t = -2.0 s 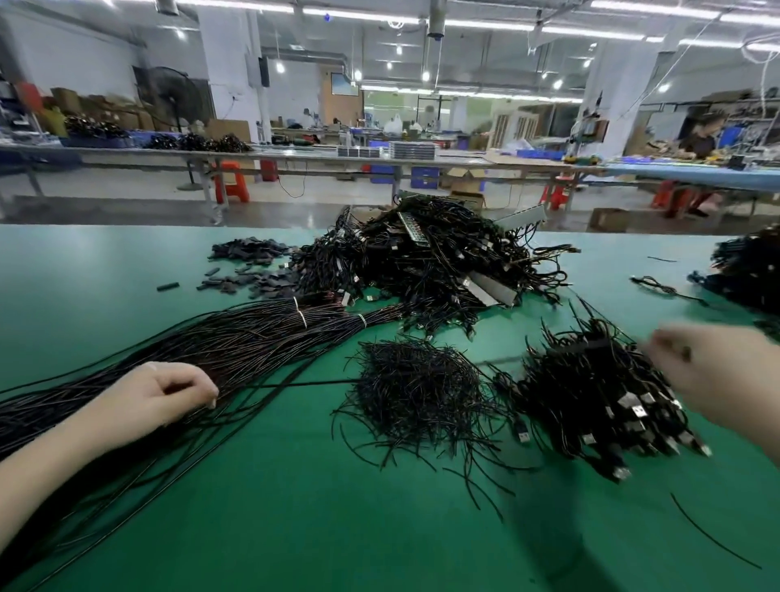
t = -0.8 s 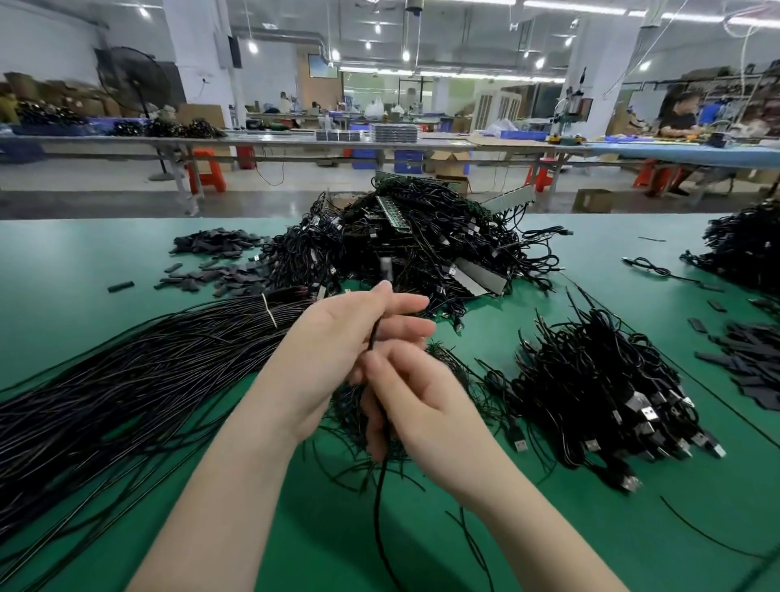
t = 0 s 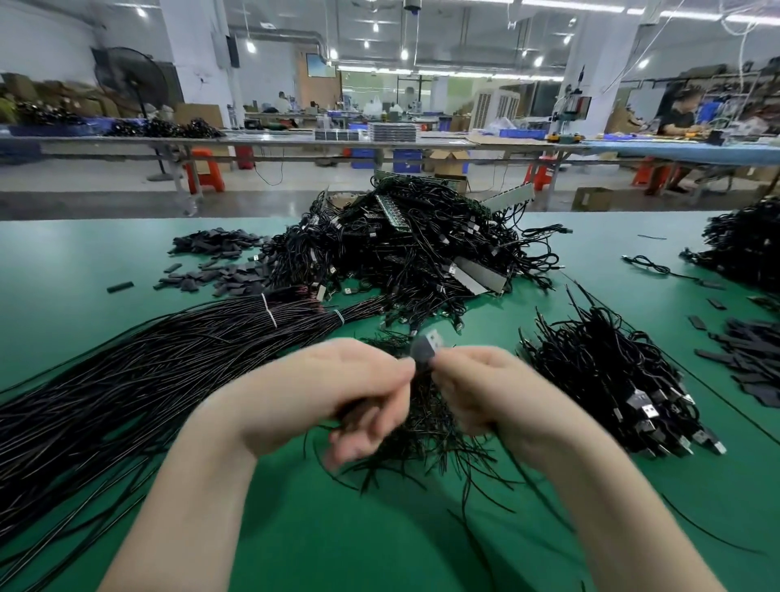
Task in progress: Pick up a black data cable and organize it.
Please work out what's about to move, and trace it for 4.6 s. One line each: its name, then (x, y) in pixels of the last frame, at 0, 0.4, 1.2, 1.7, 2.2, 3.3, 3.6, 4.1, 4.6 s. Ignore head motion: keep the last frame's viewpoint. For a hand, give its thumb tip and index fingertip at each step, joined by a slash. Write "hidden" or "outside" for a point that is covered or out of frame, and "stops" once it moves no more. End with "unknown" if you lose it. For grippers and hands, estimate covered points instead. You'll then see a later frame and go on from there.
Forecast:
black USB data cable: (424, 360) (368, 361) (352, 317) (379, 321) (380, 336) (453, 354) (435, 423) (398, 375) (318, 287)
left hand: (424, 364)/(396, 434) (363, 256)/(429, 257) (367, 248)/(391, 316) (368, 261)/(418, 274) (380, 271)/(402, 305) (409, 322)/(408, 291) (442, 424)/(447, 400) (397, 377)/(389, 397) (325, 292)/(321, 323)
right hand: (414, 345)/(450, 392) (367, 387)/(356, 426) (377, 386)/(403, 436) (409, 345)/(403, 378) (388, 387)/(374, 363) (446, 357)/(452, 386) (429, 416)/(449, 439) (468, 340)/(438, 378) (418, 397)/(432, 392)

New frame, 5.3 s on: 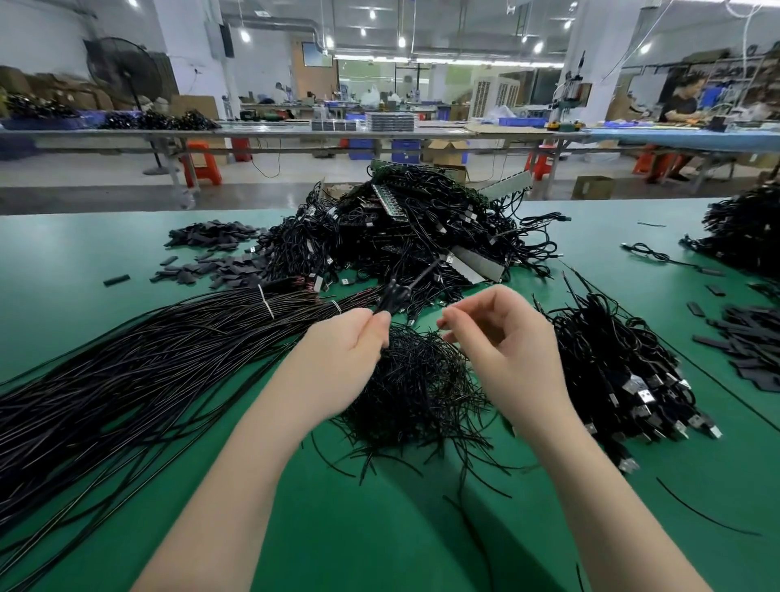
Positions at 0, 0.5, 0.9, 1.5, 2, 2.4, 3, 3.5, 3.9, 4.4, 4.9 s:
black USB data cable: (385, 308) (412, 334) (413, 350) (426, 363) (505, 442) (426, 301) (419, 295) (417, 299) (417, 296) (405, 319) (404, 316)
black twist tie: (439, 330) (418, 322) (406, 336) (423, 342) (483, 411) (432, 323) (424, 309) (418, 315) (418, 313) (407, 331) (413, 326)
left hand: (383, 308)/(384, 348) (415, 333)/(402, 366) (420, 348)/(407, 376) (437, 363)/(409, 372) (497, 437)/(471, 472) (424, 291)/(449, 334) (415, 296)/(415, 325) (409, 302)/(399, 335) (410, 298)/(416, 337) (393, 313)/(401, 348) (411, 322)/(419, 334)
right hand: (446, 311)/(449, 318) (427, 308)/(431, 315) (412, 323)/(414, 327) (420, 343)/(423, 348) (465, 397)/(479, 399) (434, 313)/(445, 325) (423, 321)/(411, 320) (417, 322)/(408, 327) (418, 318)/(413, 318) (423, 331)/(420, 335) (425, 330)/(423, 327)

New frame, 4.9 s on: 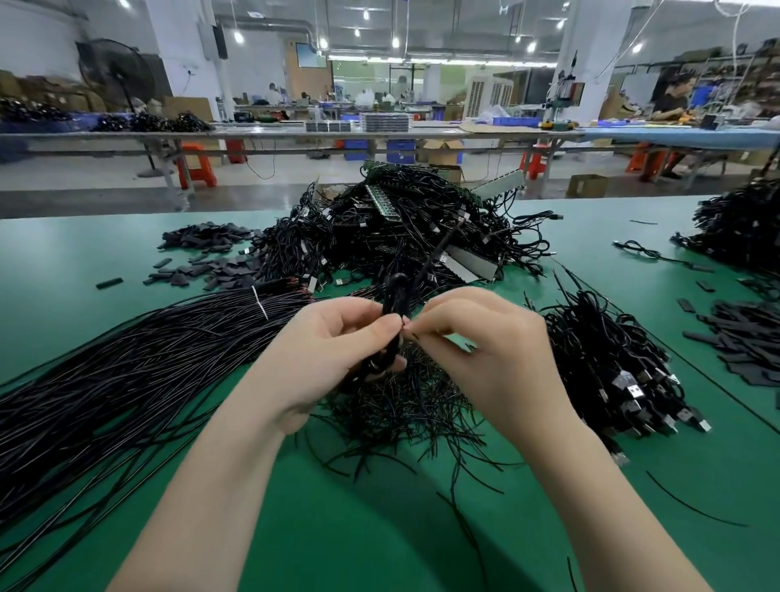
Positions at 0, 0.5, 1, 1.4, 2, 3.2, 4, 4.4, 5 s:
black USB data cable: (395, 315) (403, 295) (401, 304) (394, 296) (385, 330) (407, 299) (403, 368) (413, 399) (411, 421)
black twist tie: (405, 325) (413, 304) (408, 307) (409, 306) (403, 316) (414, 305) (407, 361) (416, 397) hidden
left hand: (402, 321)/(410, 333) (411, 304)/(405, 282) (418, 303)/(416, 325) (407, 302)/(405, 291) (408, 305)/(404, 336) (403, 312)/(405, 287) (402, 352)/(405, 353) (419, 402)/(410, 388) (394, 445)/(413, 425)
right hand: (416, 329)/(414, 326) (418, 317)/(407, 309) (426, 299)/(417, 308) (412, 298)/(404, 301) (427, 304)/(421, 317) (418, 300)/(403, 312) (428, 354)/(413, 328) (422, 398)/(415, 393) (395, 426)/(394, 437)

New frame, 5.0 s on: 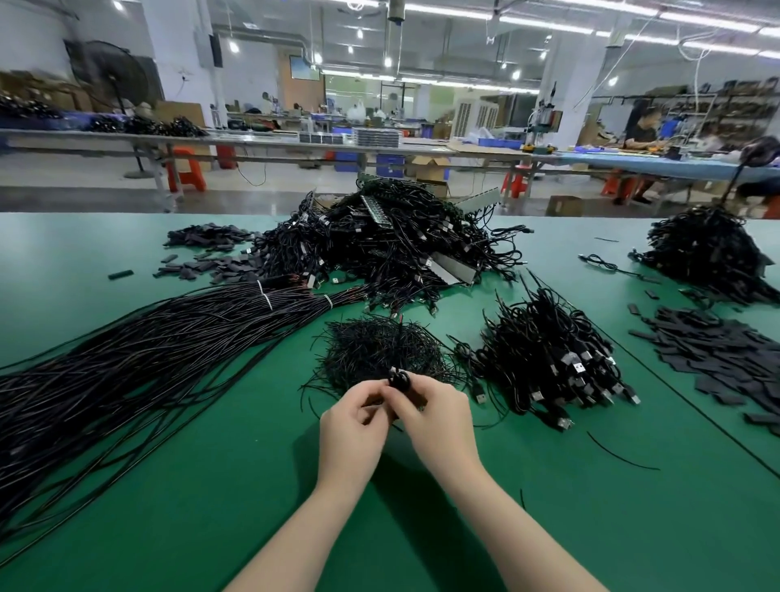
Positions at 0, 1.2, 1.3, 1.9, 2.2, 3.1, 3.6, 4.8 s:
black USB data cable: hidden hidden hidden hidden (199, 258) (410, 195) (390, 329) (396, 328)
left hand: (384, 405)/(401, 384) (346, 366)/(349, 348) (320, 350)/(316, 329) (220, 342)/(223, 344) (186, 238)/(187, 242) (293, 324)/(300, 345) (338, 317)/(351, 324) (393, 304)/(400, 313)
right hand: (386, 387)/(385, 396) (588, 265)/(574, 271) (528, 291)/(519, 279) (409, 404)/(403, 389) (413, 393)/(405, 385) (574, 58)/(542, 72) (559, 394)/(545, 432) (394, 332)/(400, 325)

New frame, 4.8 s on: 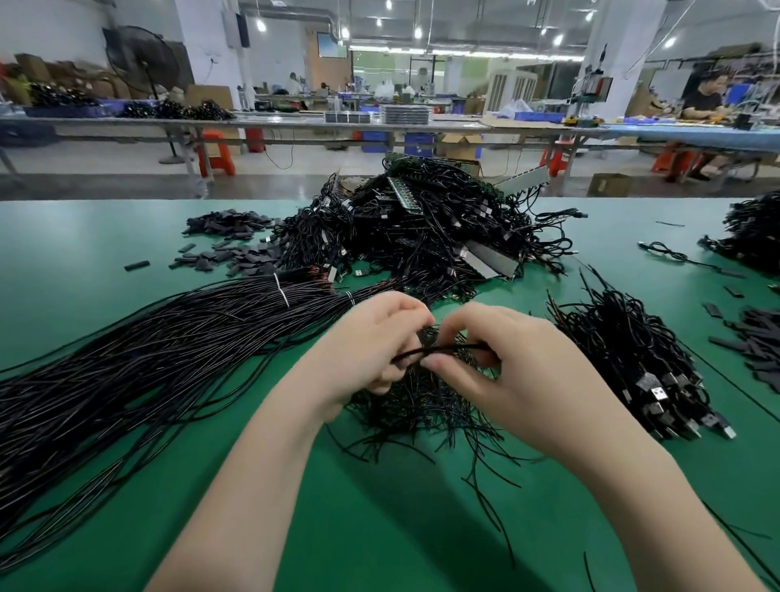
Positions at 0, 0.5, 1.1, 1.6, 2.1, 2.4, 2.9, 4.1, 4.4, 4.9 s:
black USB data cable: (429, 350) (441, 316) (457, 351) (377, 341) (384, 291) (448, 323) (379, 320) (441, 333) (446, 327) (461, 387)
left hand: (425, 317)/(434, 329) (403, 267)/(443, 297) (472, 364)/(478, 419) (446, 332)/(440, 369) (369, 223)/(393, 265) (443, 309)/(466, 336) (379, 246)/(400, 281) (440, 285)/(472, 314) (452, 304)/(484, 314) (476, 391)/(476, 352)
right hand: (427, 361)/(435, 348) (445, 318)/(436, 328) (455, 333)/(504, 380) (429, 366)/(476, 401) (402, 385)/(430, 438) (461, 318)/(447, 357) (403, 385)/(401, 339) (418, 326)/(417, 344) (438, 325)/(442, 356) (461, 391)/(476, 415)

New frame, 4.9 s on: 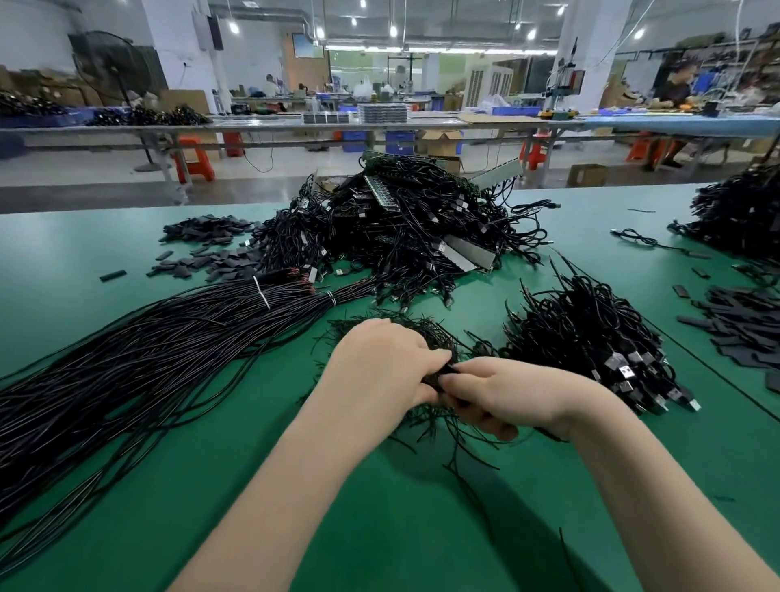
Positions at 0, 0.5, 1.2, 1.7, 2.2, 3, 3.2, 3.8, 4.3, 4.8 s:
black USB data cable: (439, 376) (460, 399) (359, 376) (353, 374) (324, 322) (414, 349) (419, 357) (453, 405) (406, 302) (412, 303)
black twist tie: hidden hidden hidden (448, 413) (463, 400) (421, 345) (422, 351) (445, 377) (410, 313) (413, 316)
left hand: (453, 379)/(453, 341) (448, 392)/(438, 389) (360, 387)/(361, 412) (350, 383)/(365, 391) (330, 325)/(351, 341) (407, 342)/(383, 370) (421, 354)/(394, 376) (444, 400)/(411, 418) (397, 301)/(411, 325) (416, 301)/(420, 319)
right hand: (439, 380)/(454, 402) (474, 382)/(487, 382) (534, 524)/(499, 482) (447, 412)/(444, 401) (463, 385)/(462, 389) (437, 342)/(422, 351) (439, 345)/(422, 353) (440, 365)/(473, 354) (420, 313)/(456, 317) (419, 327)/(414, 333)

